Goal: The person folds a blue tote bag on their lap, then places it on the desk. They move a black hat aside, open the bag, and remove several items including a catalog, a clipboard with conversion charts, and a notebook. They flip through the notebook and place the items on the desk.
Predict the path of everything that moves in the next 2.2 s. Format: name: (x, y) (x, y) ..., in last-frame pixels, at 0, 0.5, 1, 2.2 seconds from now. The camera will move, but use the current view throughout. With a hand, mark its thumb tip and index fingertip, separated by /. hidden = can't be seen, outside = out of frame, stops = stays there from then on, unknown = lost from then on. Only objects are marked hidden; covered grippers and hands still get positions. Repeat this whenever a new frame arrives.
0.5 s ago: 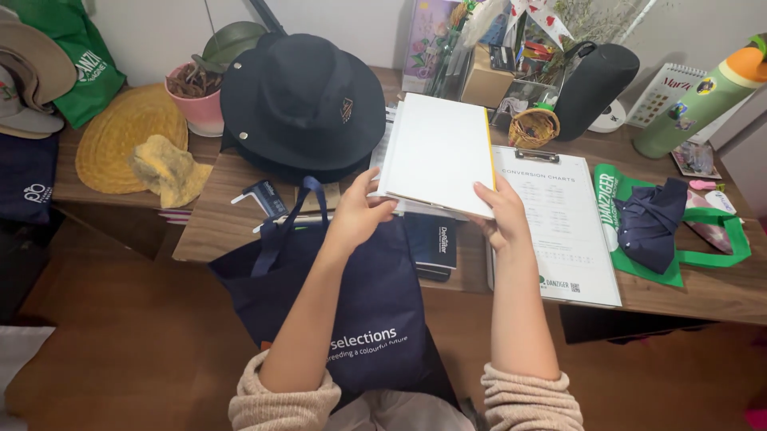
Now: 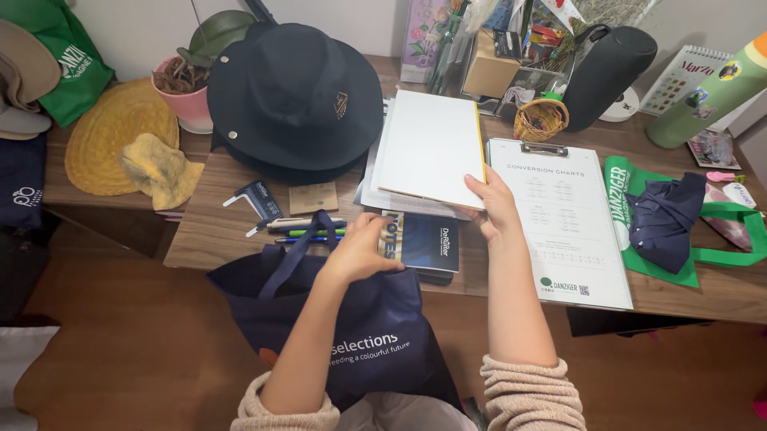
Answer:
left hand: (399, 267)/(391, 221) (378, 220)/(357, 180) (409, 256)/(382, 233) (402, 210)/(364, 189)
right hand: (466, 176)/(476, 162) (453, 184)/(466, 168) (451, 185)/(465, 171) (450, 200)/(476, 187)

